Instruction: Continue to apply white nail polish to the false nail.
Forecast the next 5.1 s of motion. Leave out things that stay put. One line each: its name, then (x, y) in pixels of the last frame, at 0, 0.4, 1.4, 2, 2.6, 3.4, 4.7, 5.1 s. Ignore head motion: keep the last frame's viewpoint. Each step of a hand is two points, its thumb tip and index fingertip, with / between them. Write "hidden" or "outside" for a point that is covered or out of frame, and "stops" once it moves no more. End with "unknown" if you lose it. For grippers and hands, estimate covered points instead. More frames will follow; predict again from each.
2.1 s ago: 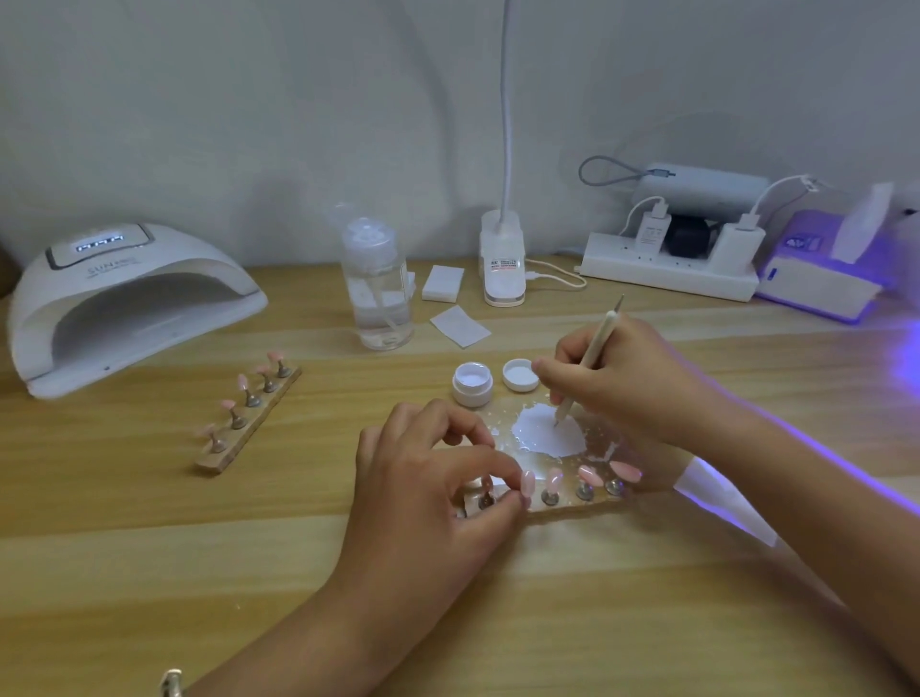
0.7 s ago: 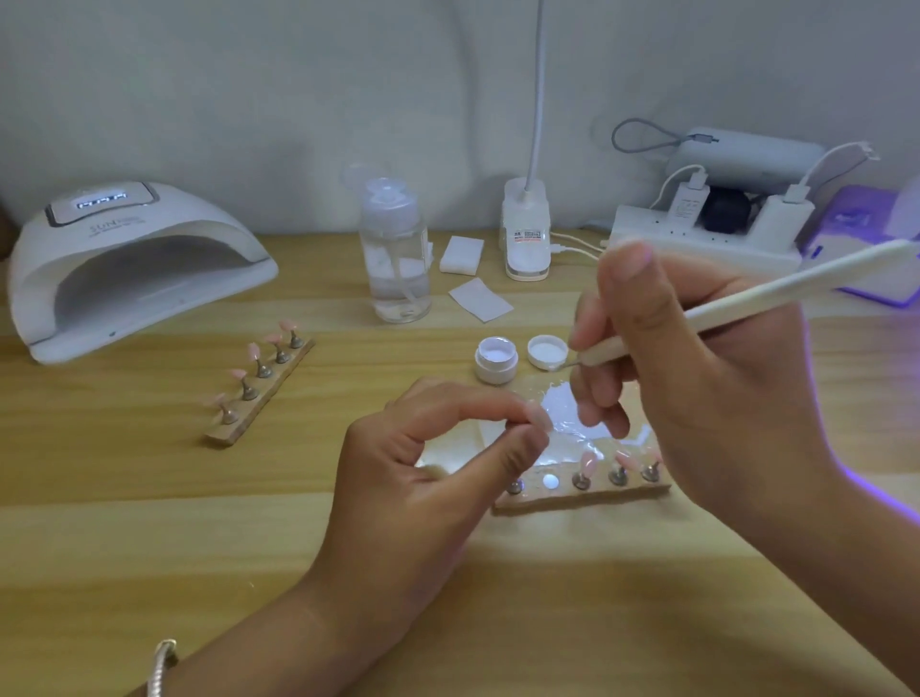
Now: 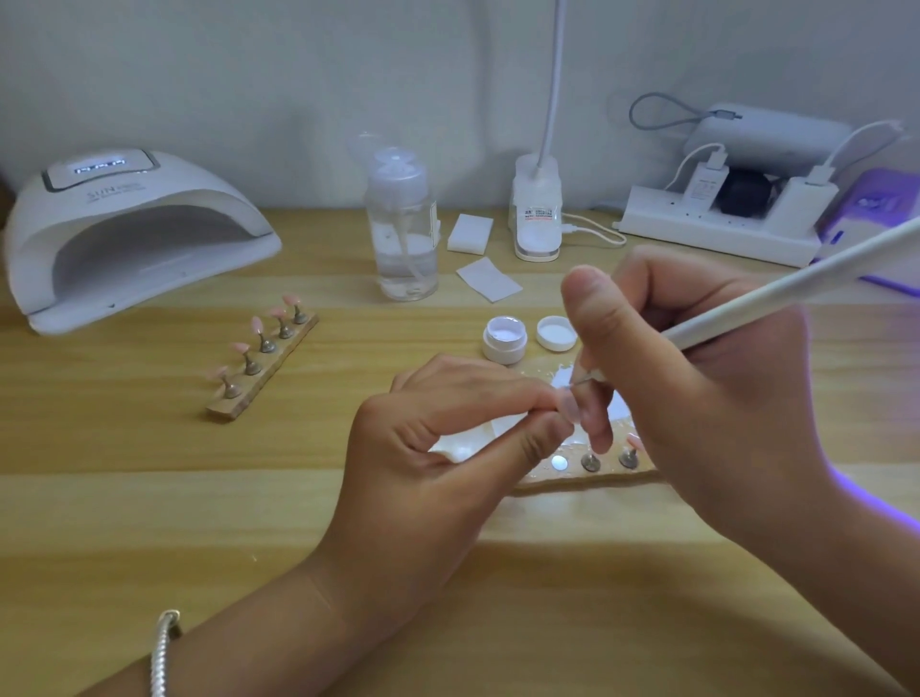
white dotting tool: (747, 306) (742, 309) (772, 282) (675, 294) (654, 319) (654, 323) hidden hidden
pink false nail on metal stand: (568, 407) (567, 407) (562, 402) (552, 394) (548, 393) (558, 403) hidden hidden
right hand: (571, 274)/(625, 371) (567, 279)/(614, 371) (610, 226)/(650, 337) (584, 299)/(632, 343) (573, 313)/(618, 353) (580, 318)/(618, 358) unknown

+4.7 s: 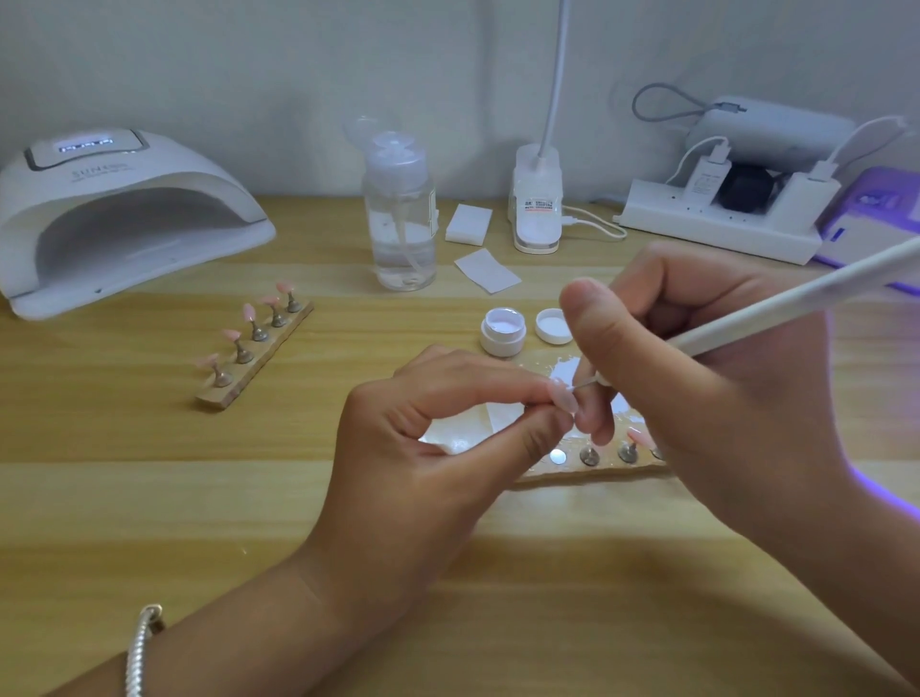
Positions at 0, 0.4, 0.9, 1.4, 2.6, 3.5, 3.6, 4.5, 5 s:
white dotting tool: hidden hidden hidden hidden (680, 287) (651, 317) (654, 312) (679, 286) (773, 286)

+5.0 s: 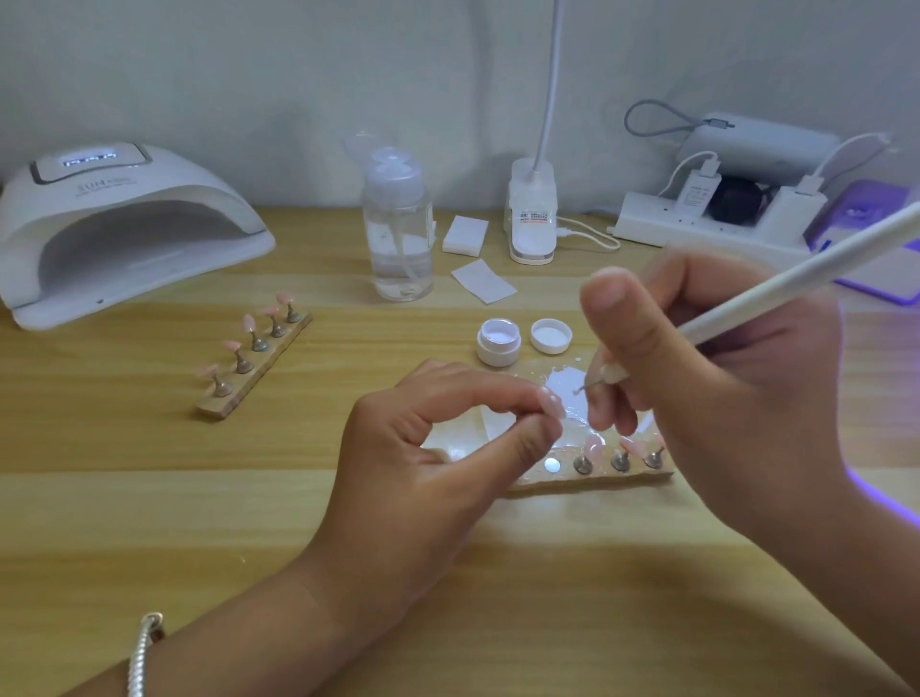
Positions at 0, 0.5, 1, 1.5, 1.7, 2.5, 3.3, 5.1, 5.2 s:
white dotting tool: (750, 303) (742, 313) (740, 312) (740, 312) (740, 312) (810, 248) (856, 206) (738, 457) (667, 465)
white wipe: (778, 480) (778, 480) (778, 480) (778, 480) (778, 480) (778, 480) (778, 480) (617, 410) (575, 411)
right hand: (603, 261)/(624, 363) (579, 285)/(602, 374) (573, 294)/(604, 373) (571, 294)/(608, 376) (569, 298)/(606, 379) (694, 164)/(695, 287) (746, 103)/(681, 202) (634, 446)/(619, 402) (609, 461)/(571, 408)

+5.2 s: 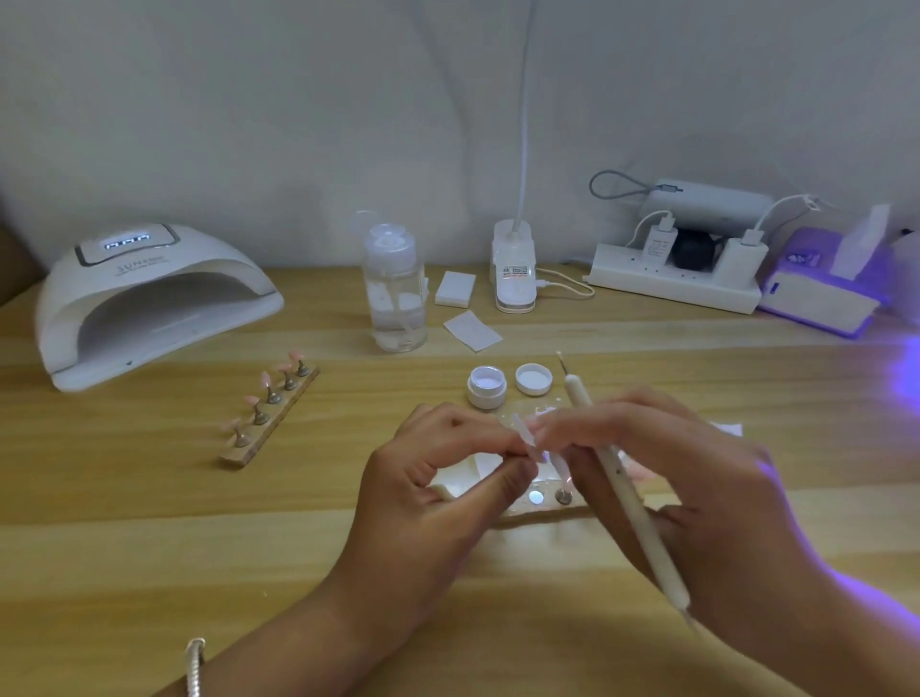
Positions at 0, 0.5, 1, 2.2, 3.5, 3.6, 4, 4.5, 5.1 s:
white dotting tool: (625, 492) (628, 539) (689, 544) (639, 336) (637, 363) (628, 367) (641, 360) (774, 335) (713, 508)
pink false nail on metal stand: (523, 434) (532, 448) (531, 444) (481, 426) (493, 449) (494, 450) (456, 409) (574, 536) (586, 583)
white wipe: (546, 448) (541, 451) (581, 467) (704, 456) stops
left hand: (536, 467)/(538, 454) (531, 461)/(537, 441) (526, 458)/(532, 446) (501, 441)/(499, 420) (503, 458)/(506, 460) (506, 458)/(505, 466) (475, 424)/(469, 415) (594, 571)/(588, 552) (590, 618)/(593, 603)
right hand: (582, 491)/(541, 447) (572, 479)/(559, 480) (612, 479)/(607, 493) (587, 322)/(593, 377) (597, 336)/(593, 394) (586, 345)/(588, 401) (604, 333)/(596, 393) (670, 269)/(682, 339) (586, 471)/(636, 544)

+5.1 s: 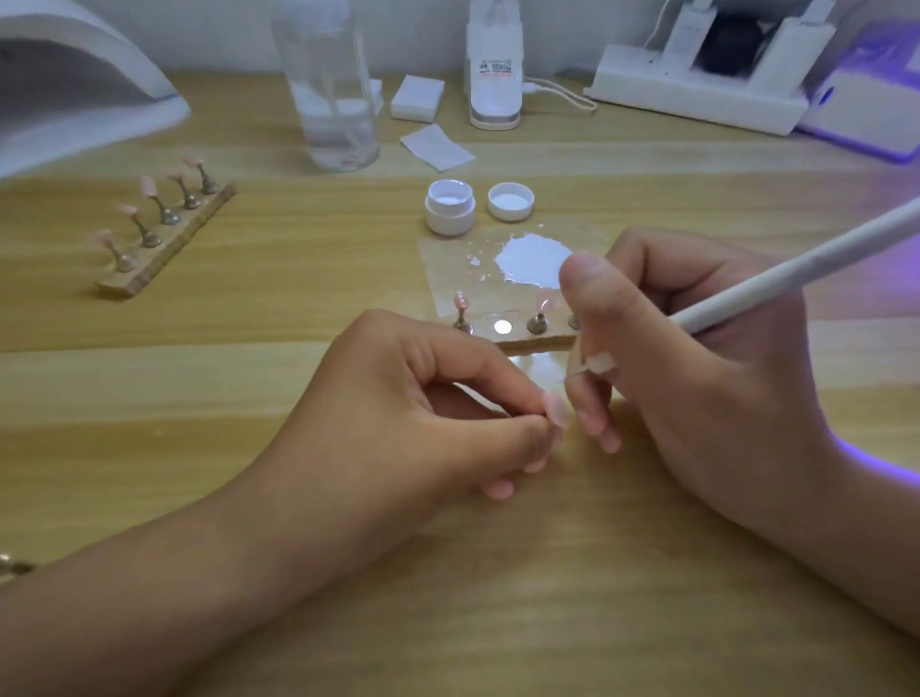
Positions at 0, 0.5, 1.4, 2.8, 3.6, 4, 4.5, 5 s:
white dotting tool: (750, 292) (733, 285) (730, 285) (762, 276) (587, 154) (603, 149) (612, 145) (616, 131)
left hand: (557, 450)/(563, 432) (564, 445)/(564, 440) (565, 446)/(562, 446) (569, 437)/(569, 428) (582, 423)/(575, 408) (585, 408)/(570, 402) (577, 421)/(567, 413) (581, 422)/(563, 417)
right hand: (569, 259)/(627, 355) (547, 276)/(611, 363) (555, 273)/(604, 360) (579, 257)/(622, 353) (513, 146)/(549, 211) (536, 157)/(558, 219) (536, 134)/(559, 207) (534, 114)/(556, 194)

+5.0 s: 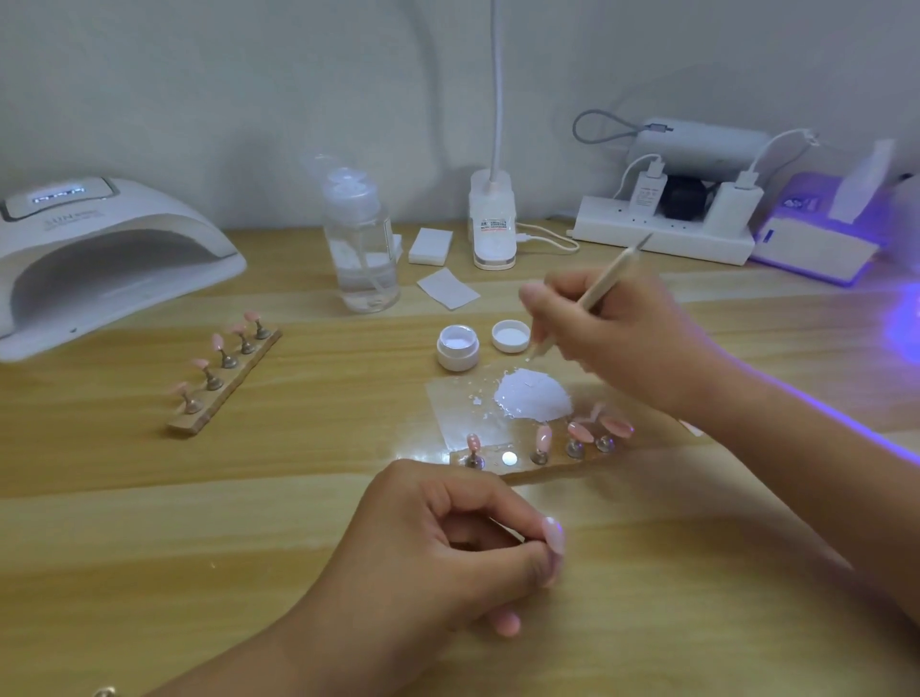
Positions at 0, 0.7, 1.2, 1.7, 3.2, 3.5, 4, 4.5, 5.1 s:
white dotting tool: (589, 297) (705, 476) (694, 477) (697, 474) (694, 306) (567, 309) (558, 318) stops
right hand: (524, 287)/(547, 341) (570, 418)/(611, 500) (556, 420)/(598, 499) (550, 423)/(591, 499) (607, 255)/(595, 355) (501, 311)/(531, 356) (493, 331)/(526, 375) (503, 322)/(532, 368) (504, 324)/(536, 370)

